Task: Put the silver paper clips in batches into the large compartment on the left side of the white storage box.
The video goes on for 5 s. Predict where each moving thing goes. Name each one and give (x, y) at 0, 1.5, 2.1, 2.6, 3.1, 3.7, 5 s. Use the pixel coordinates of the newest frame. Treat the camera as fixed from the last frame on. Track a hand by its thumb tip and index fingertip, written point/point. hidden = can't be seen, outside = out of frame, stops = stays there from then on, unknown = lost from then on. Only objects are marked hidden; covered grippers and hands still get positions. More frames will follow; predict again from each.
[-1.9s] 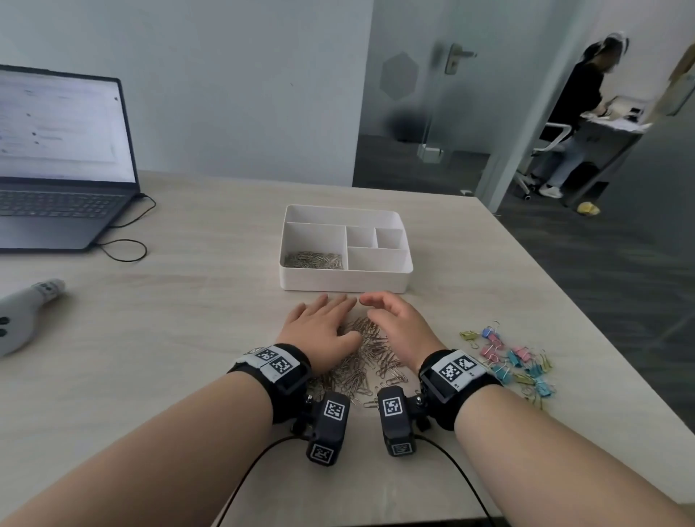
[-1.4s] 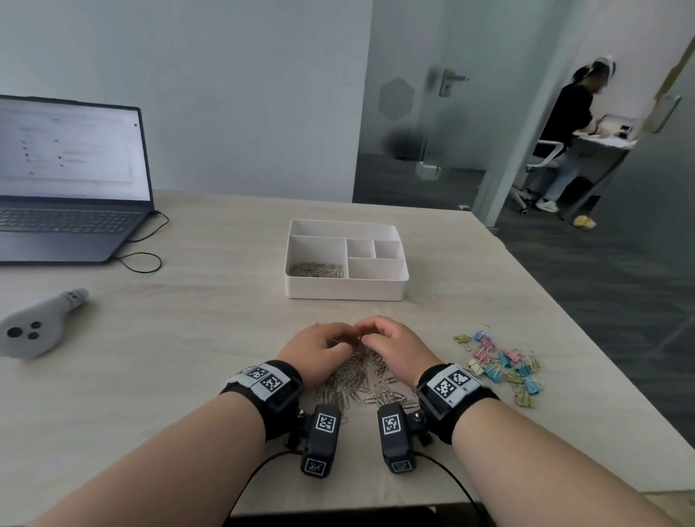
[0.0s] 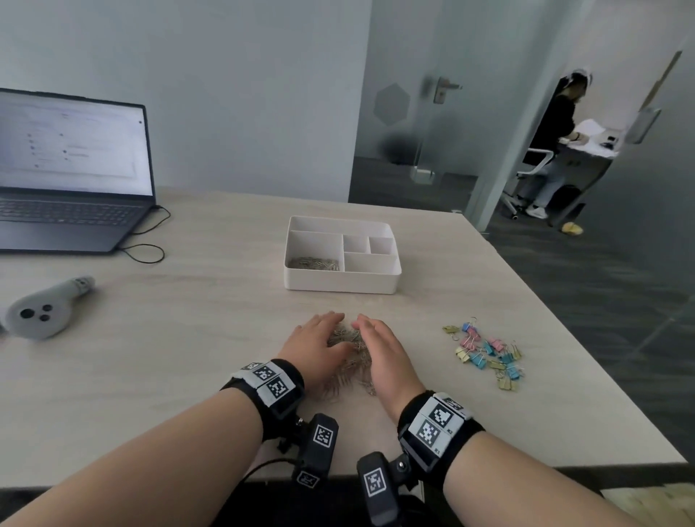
pile of silver paper clips: (350, 356) (342, 351) (336, 347) (336, 347) (336, 347) (336, 347) (343, 357)
left hand: (350, 342)/(342, 311) (327, 347)/(329, 345) (319, 289)/(318, 287) (310, 237)/(309, 240) (312, 262)/(298, 278) (304, 291)/(310, 291) (330, 361)/(305, 322)
right hand: (363, 320)/(356, 314) (363, 346)/(353, 340) (350, 302)/(348, 295) (323, 250)/(322, 245) (352, 262)/(361, 274) (376, 290)/(358, 293) (367, 345)/(378, 313)

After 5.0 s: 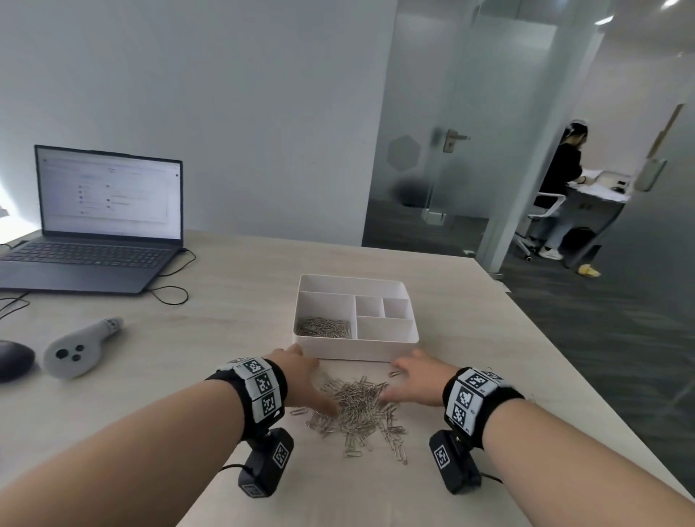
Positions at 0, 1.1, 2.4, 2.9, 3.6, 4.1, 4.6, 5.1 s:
pile of silver paper clips: (356, 406) (352, 404) (349, 417) (349, 417) (349, 417) (349, 417) (357, 420) (354, 422)
left hand: (344, 411)/(319, 368) (341, 394)/(345, 393) (310, 304)/(315, 301) (298, 314)/(312, 314) (315, 383)/(323, 384) (304, 396)/(305, 387) (333, 408)/(351, 379) (330, 443)/(320, 380)
right hand: (381, 394)/(391, 360) (366, 399)/(359, 392) (338, 320)/(343, 312) (327, 312)/(323, 307) (387, 402)/(383, 411) (387, 398)/(382, 384) (375, 407)/(348, 384) (395, 458)/(386, 399)

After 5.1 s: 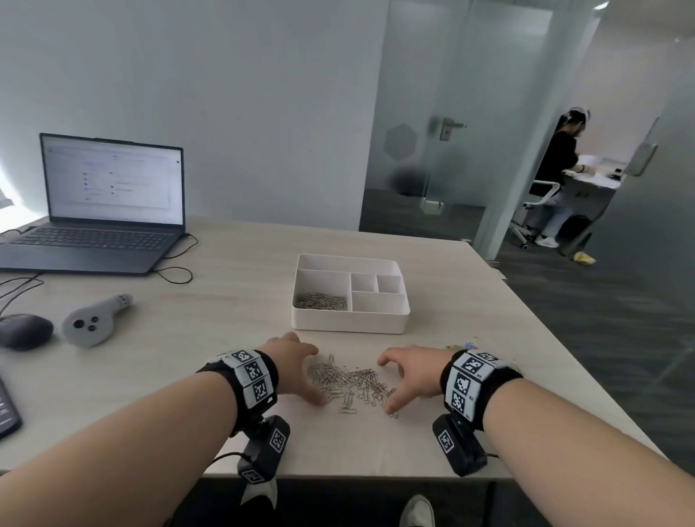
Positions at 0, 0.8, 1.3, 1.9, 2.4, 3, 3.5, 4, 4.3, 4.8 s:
left hand: (327, 400)/(317, 348) (351, 416)/(332, 363) (347, 386)/(343, 370) (334, 365)/(340, 364) (326, 309)/(325, 307) (312, 282)/(313, 279) (299, 304)/(301, 311) (314, 349)/(324, 344) (333, 367)/(347, 366) (316, 401)/(314, 377)
right hand: (385, 412)/(379, 364) (360, 412)/(359, 356) (351, 388)/(352, 370) (356, 368)/(349, 363) (362, 352)/(359, 346) (339, 301)/(338, 293) (328, 296)/(326, 290) (351, 329)/(342, 328) (364, 385)/(346, 364) (372, 405)/(371, 375)

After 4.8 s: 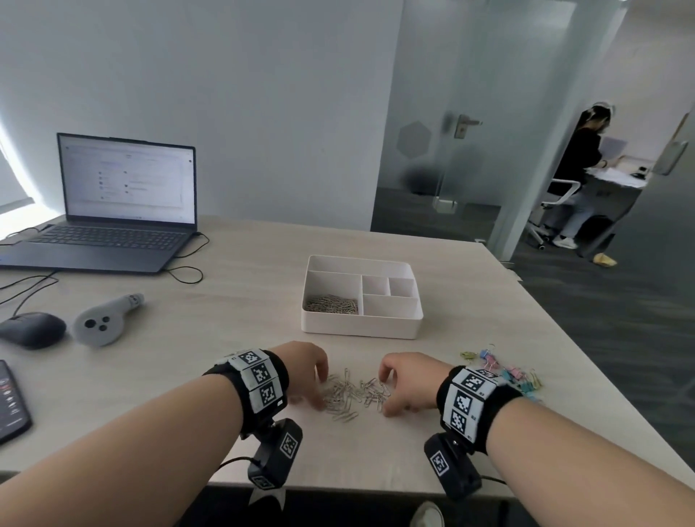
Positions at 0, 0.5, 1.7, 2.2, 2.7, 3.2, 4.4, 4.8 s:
pile of silver paper clips: (352, 396) (355, 393) (346, 376) stops
left hand: (325, 408)/(323, 383) (343, 422)/(334, 365) (335, 373)/(340, 371) (323, 323)/(330, 320) (329, 289)/(330, 283) (334, 349)/(331, 339) (340, 381)/(344, 380) (339, 375)/(341, 375)
right hand: (383, 414)/(382, 382) (363, 422)/(366, 371) (359, 378)/(351, 373) (361, 340)/(360, 334) (345, 297)/(340, 295) (358, 345)/(361, 344) (359, 383)/(355, 379) (360, 379)/(355, 378)

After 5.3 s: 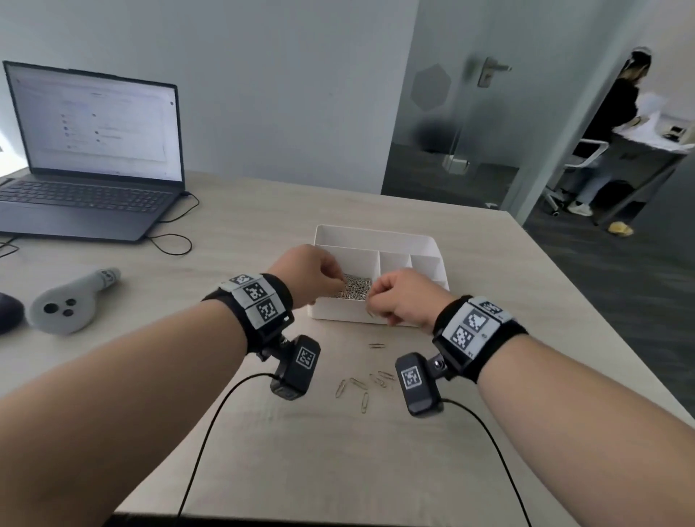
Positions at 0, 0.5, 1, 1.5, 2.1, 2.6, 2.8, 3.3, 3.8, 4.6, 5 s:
left hand: (341, 283)/(341, 285) (344, 276)/(347, 275) (346, 330)/(365, 326) (346, 391)/(335, 375) (347, 363)/(351, 368) (358, 372)/(357, 372) (361, 377)/(351, 375) (357, 387)/(356, 380) (351, 393)/(340, 387) (344, 385)/(359, 378) (363, 414)/(357, 402)
right hand: (371, 309)/(369, 307) (356, 276)/(347, 274) (378, 322)/(365, 323) (387, 388)/(390, 375) (391, 370)/(381, 372) (398, 373)/(389, 374) (399, 373)/(389, 375) (399, 375)/(402, 367) (397, 392)/(396, 390) (402, 381)/(399, 380) (397, 389)/(388, 389)

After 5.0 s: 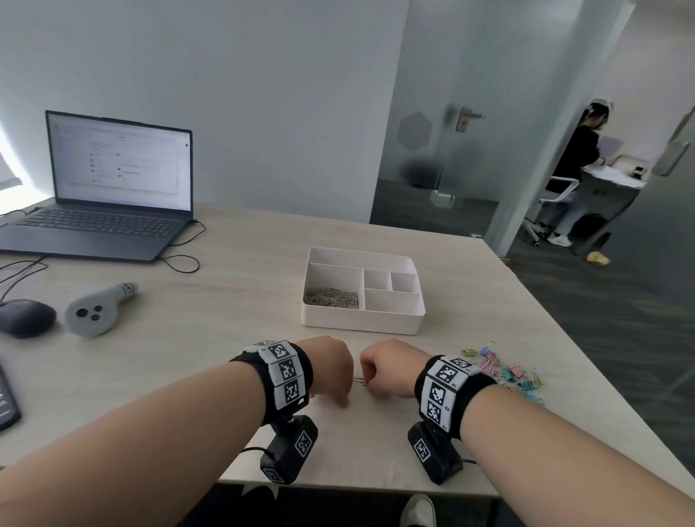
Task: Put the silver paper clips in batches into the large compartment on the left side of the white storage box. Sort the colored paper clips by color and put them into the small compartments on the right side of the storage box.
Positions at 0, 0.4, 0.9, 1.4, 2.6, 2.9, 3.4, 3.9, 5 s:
bunch of colored binder clips: (491, 362) (491, 362) (491, 362) (491, 362) (491, 362) (491, 362) (491, 362) (498, 379) (398, 299)
bunch of colored binder clips: (521, 379) (521, 379) (521, 379) (521, 379) (521, 379) (521, 379) (521, 379) (525, 381) (448, 313)
left hand: (347, 400)/(343, 392) (344, 394)/(339, 387) (332, 372)/(329, 367) (330, 308)/(328, 309) (380, 326)/(389, 326) (434, 373)/(433, 347) (488, 403)/(481, 337) (500, 390)/(497, 367) (402, 312)/(399, 295)
right hand: (376, 381)/(369, 381) (367, 379)/(365, 377) (364, 373)/(360, 372) (364, 362)/(362, 360) (411, 307)/(404, 322) (495, 337)/(489, 335) (519, 418)/(522, 353) (523, 400)/(512, 378) (446, 309)/(444, 300)

